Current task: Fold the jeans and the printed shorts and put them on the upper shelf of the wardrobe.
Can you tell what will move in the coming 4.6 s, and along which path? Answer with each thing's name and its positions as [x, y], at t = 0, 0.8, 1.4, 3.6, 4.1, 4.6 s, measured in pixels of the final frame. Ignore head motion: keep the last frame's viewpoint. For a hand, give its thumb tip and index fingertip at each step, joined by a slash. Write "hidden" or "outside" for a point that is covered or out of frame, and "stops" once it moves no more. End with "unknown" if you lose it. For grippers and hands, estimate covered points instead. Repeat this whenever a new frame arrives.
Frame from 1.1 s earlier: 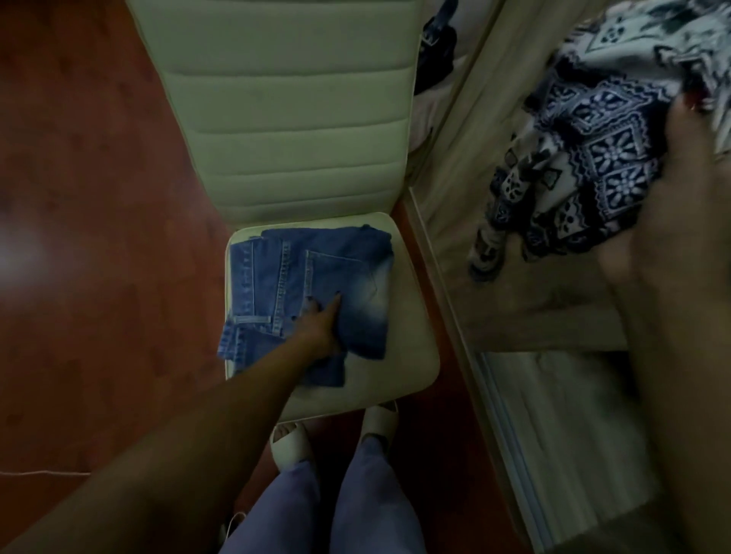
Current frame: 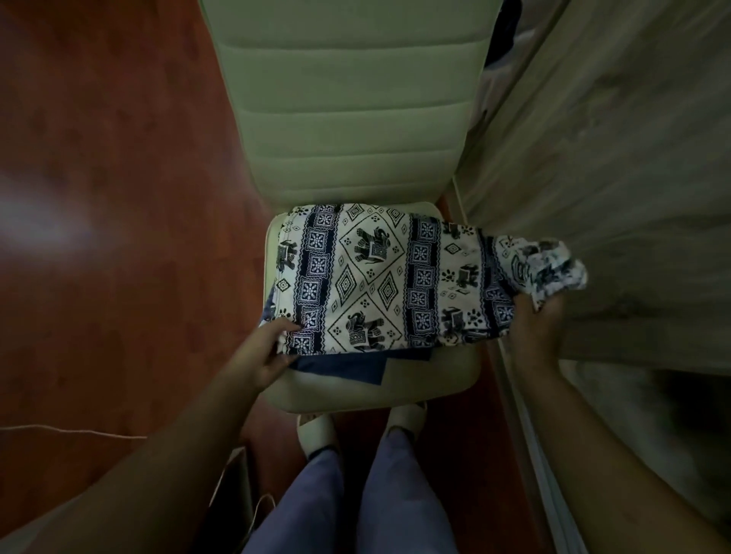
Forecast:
elephant print shorts: [405, 280] [335, 273] [358, 277] hidden hidden hidden
left hand: [302, 330]/[300, 315] [279, 251]/[286, 274] [316, 286]/[309, 273] unknown
right hand: [520, 290]/[532, 274] [386, 289]/[406, 277] [404, 313]/[421, 276] unknown

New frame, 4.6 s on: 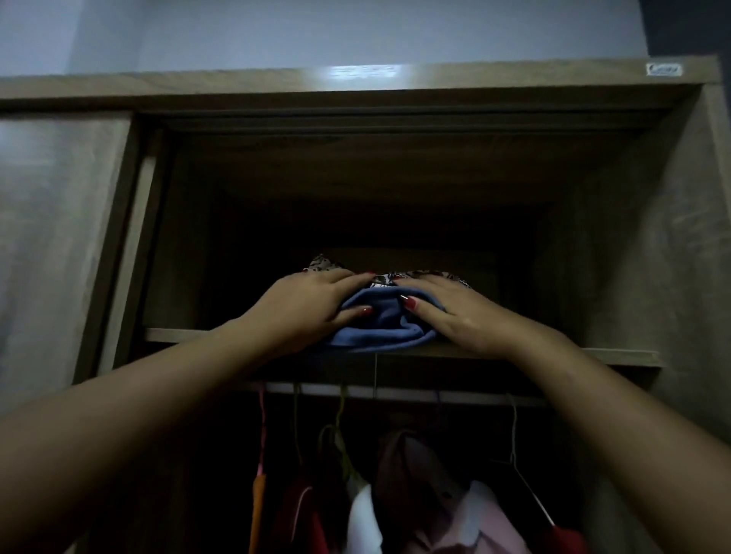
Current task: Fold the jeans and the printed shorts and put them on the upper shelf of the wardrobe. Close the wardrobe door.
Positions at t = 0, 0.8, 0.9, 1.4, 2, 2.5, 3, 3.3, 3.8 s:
folded blue jeans: [386, 320] [361, 316] [326, 309] [326, 309] hidden hidden hidden hidden hidden
elephant print shorts: [386, 276] [367, 292] [367, 292] hidden hidden hidden hidden hidden hidden
wooden sliding wardrobe door: [46, 320] [46, 320] [46, 320] [46, 320] outside outside outside outside outside
left hand: [374, 304]/[379, 265] [297, 332]/[311, 309] [227, 359]/[252, 327] outside outside outside outside outside outside
right hand: [406, 299]/[392, 279] [387, 326]/[385, 302] [347, 356]/[340, 325] outside outside outside outside outside outside

